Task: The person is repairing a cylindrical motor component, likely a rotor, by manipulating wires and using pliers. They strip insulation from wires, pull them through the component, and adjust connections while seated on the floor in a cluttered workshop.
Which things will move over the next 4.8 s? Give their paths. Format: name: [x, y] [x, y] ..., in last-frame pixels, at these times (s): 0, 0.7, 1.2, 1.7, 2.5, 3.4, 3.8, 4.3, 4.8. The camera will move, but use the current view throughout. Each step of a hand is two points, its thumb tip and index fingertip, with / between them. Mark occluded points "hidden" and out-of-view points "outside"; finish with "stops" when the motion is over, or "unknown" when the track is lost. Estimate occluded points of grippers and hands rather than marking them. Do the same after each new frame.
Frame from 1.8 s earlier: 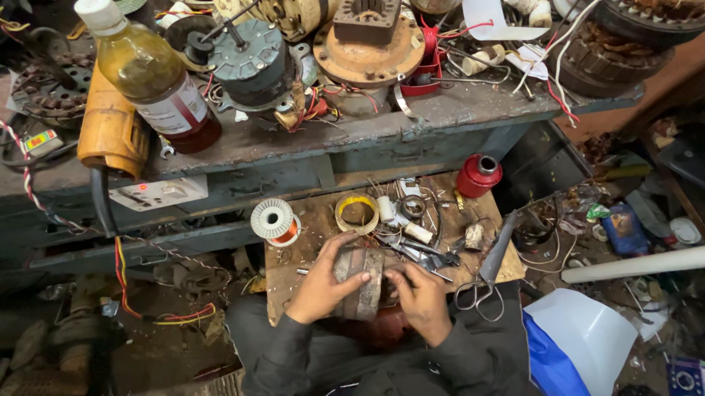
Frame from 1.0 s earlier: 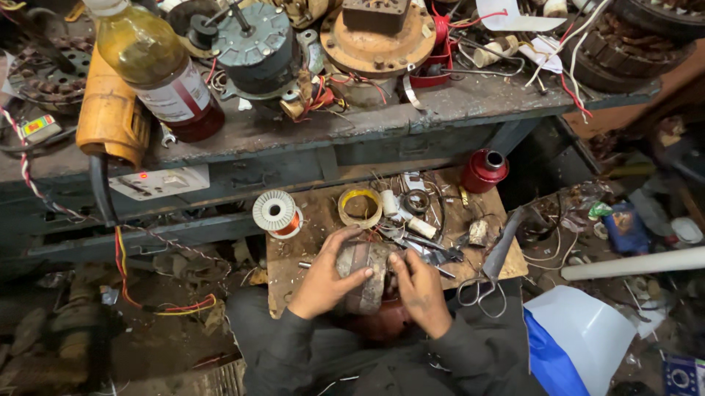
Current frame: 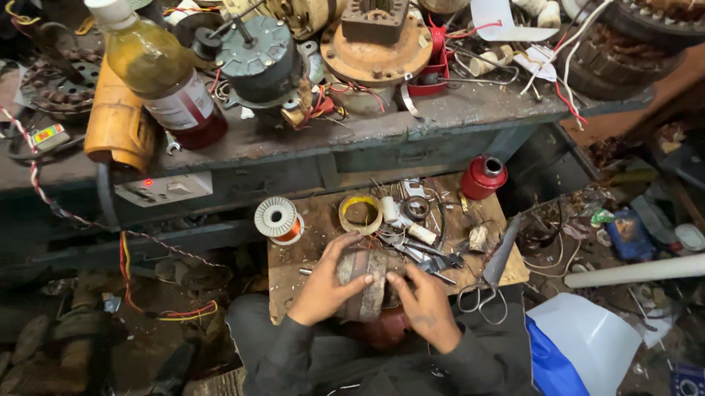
left hand: [370, 279]/[358, 235] [369, 280]/[356, 238] [369, 282]/[357, 241] [372, 280]/[360, 238] [368, 277]/[363, 244] [345, 235]/[363, 242] [350, 238]/[363, 243] stops
right hand: [392, 275]/[394, 271] [392, 275]/[395, 277] [395, 281]/[391, 274] [394, 286]/[395, 279] [400, 286]/[401, 286] [398, 291]/[399, 280] [399, 290]/[400, 280] [397, 283]/[400, 296] [398, 282]/[404, 284]

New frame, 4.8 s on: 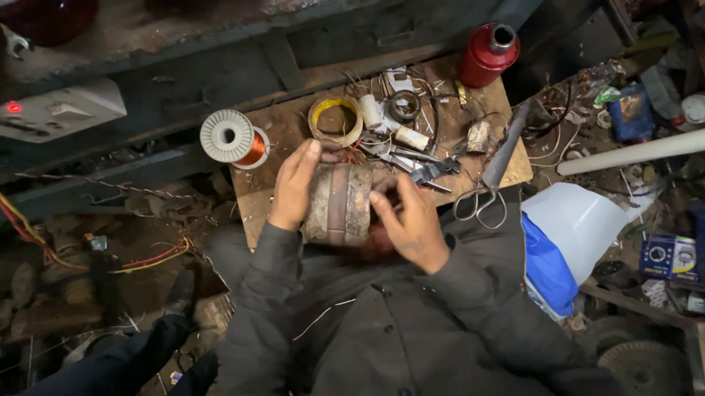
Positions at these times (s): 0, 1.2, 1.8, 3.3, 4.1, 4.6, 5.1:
large steel pliers with dark handles: [412, 162] [412, 162] [412, 162] [403, 161] [439, 123] [542, 151] [580, 136]
white capacitor with black tape and wires: [478, 136] [478, 136] [478, 136] [478, 136] [468, 157] [458, 176] [469, 209]
left hand: [315, 147]/[335, 149] [315, 150]/[336, 153] [314, 151]/[335, 154] [380, 216]/[304, 180] [373, 217]/[321, 176] [373, 213]/[317, 173] [369, 211]/[319, 170]
right hand: [377, 195]/[384, 194] [358, 217]/[384, 213] [359, 220]/[390, 201] [414, 185]/[422, 170] [461, 162]/[467, 128] [534, 189]/[525, 167] [659, 148]/[616, 106]

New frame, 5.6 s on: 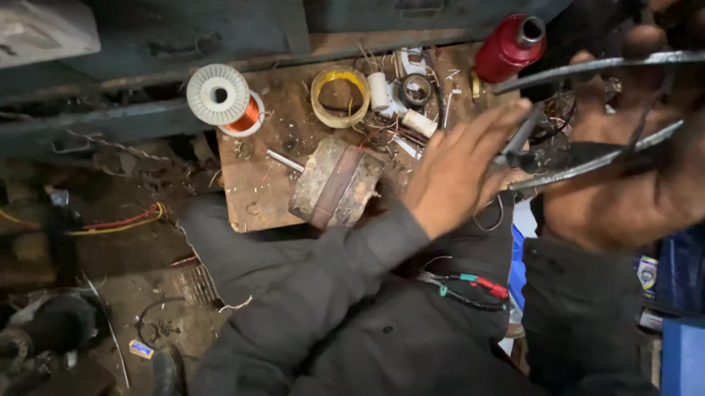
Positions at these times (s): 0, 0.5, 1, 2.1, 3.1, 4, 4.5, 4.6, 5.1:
cylindrical metal motor: [336, 184] [336, 184] [336, 184] [350, 169] stops
large steel pliers with dark handles: [617, 110] outside [626, 225] [424, 207] [423, 211] [426, 212] [422, 216] [421, 207] [426, 213]
white capacitor with black tape and wires: [477, 162] [471, 132] [458, 110] stops
left hand: [497, 171]/[509, 120] [446, 122]/[454, 96] [403, 204]/[394, 168] [374, 194]/[322, 137] [377, 193]/[322, 138] [382, 198]/[323, 143] [379, 194]/[320, 140] [380, 194]/[321, 141] [377, 200]/[325, 144]
right hand: outside/[695, 73] [593, 195]/[552, 189] [563, 255]/[537, 268] [454, 232]/[450, 217] [451, 248]/[443, 216] [444, 248]/[447, 229] [448, 258]/[446, 241] [456, 236]/[453, 208] [455, 258]/[454, 240]

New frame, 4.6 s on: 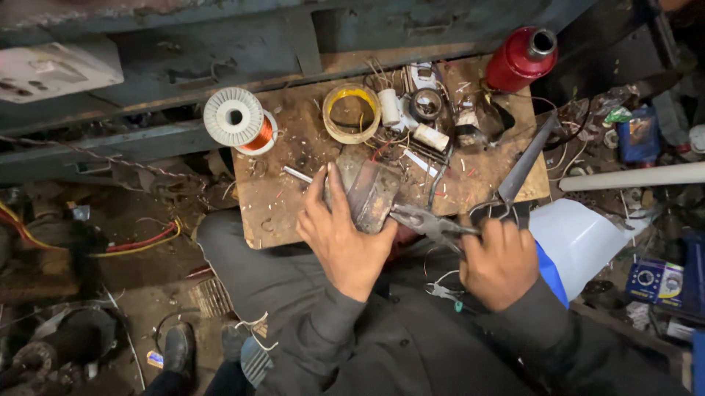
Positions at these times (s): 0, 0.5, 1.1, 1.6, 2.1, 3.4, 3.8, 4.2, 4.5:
cylindrical metal motor: [365, 189] [363, 192] [358, 203] [338, 230] [332, 237] [339, 220] [341, 217] [354, 218] [354, 220]
large steel pliers with dark handles: [433, 227] [439, 233] [422, 252] [412, 249] [406, 243] [428, 222] [431, 222] [428, 224] [426, 228]
left hand: [391, 214]/[331, 167] [388, 220]/[335, 170] [380, 229]/[328, 180] [358, 263]/[284, 213] [357, 276]/[270, 229] [282, 178]/[285, 179] [293, 179]/[292, 175] [348, 167]/[336, 158] [358, 181]/[340, 170]
right hand: [469, 252]/[464, 225] [469, 273]/[467, 256] [451, 297]/[442, 289] [429, 276]/[424, 251] [428, 270]/[422, 256] [449, 254]/[442, 231] [450, 254]/[446, 233] [447, 257]/[446, 233] [447, 261]/[444, 243]

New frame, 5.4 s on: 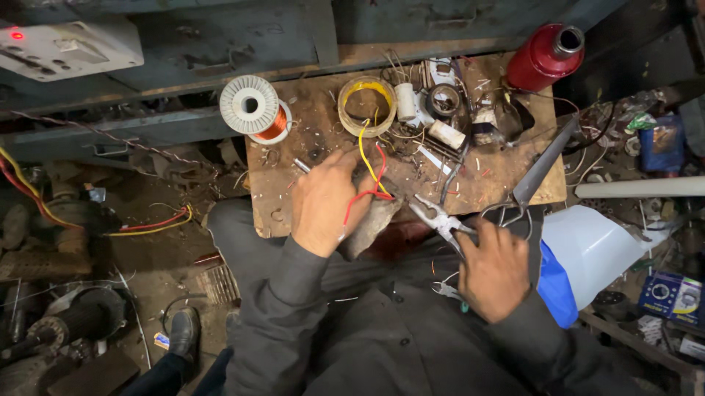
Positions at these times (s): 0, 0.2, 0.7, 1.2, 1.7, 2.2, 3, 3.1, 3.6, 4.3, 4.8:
large steel pliers with dark handles: [446, 224] [444, 225] [443, 221] [441, 224] [439, 229] [440, 232] [434, 243] [434, 246] [432, 237] [440, 228] [436, 233]
right hand: [465, 261]/[460, 232] [459, 252]/[458, 228] [462, 253]/[459, 228] [454, 254]/[450, 225] [456, 269]/[447, 260] [445, 263]/[451, 253] [460, 288]/[459, 291] [452, 291]/[457, 295] [448, 276]/[439, 272] [451, 261]/[451, 238] [453, 275]/[455, 263]

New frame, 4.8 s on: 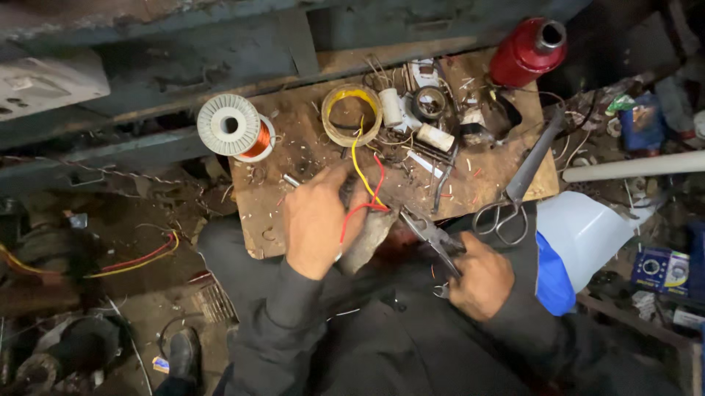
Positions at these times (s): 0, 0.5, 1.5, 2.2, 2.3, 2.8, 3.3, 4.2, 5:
cylindrical metal motor: [361, 224] [357, 214] [351, 210] [355, 209] [352, 210] [354, 209] [355, 207] [355, 208] [369, 211]
large steel pliers with dark handles: [434, 239] [427, 238] [427, 229] [463, 278] [464, 311] [375, 243] [383, 290] [465, 217] [448, 217]
left hand: [362, 189]/[350, 168] [358, 182]/[343, 161] [273, 173]/[290, 153] [293, 174]/[306, 153] [296, 174]/[304, 157] [288, 175]/[300, 151] [256, 162]/[267, 159] [291, 168]/[304, 150] [378, 157]/[354, 145]
right hand: [454, 281]/[455, 269] [451, 292]/[451, 299] [436, 276]/[426, 277] [470, 337]/[484, 310] [464, 335]/[480, 306] [418, 286]/[430, 252] [426, 321]/[434, 299] [471, 268]/[490, 239] [478, 268]/[469, 225]

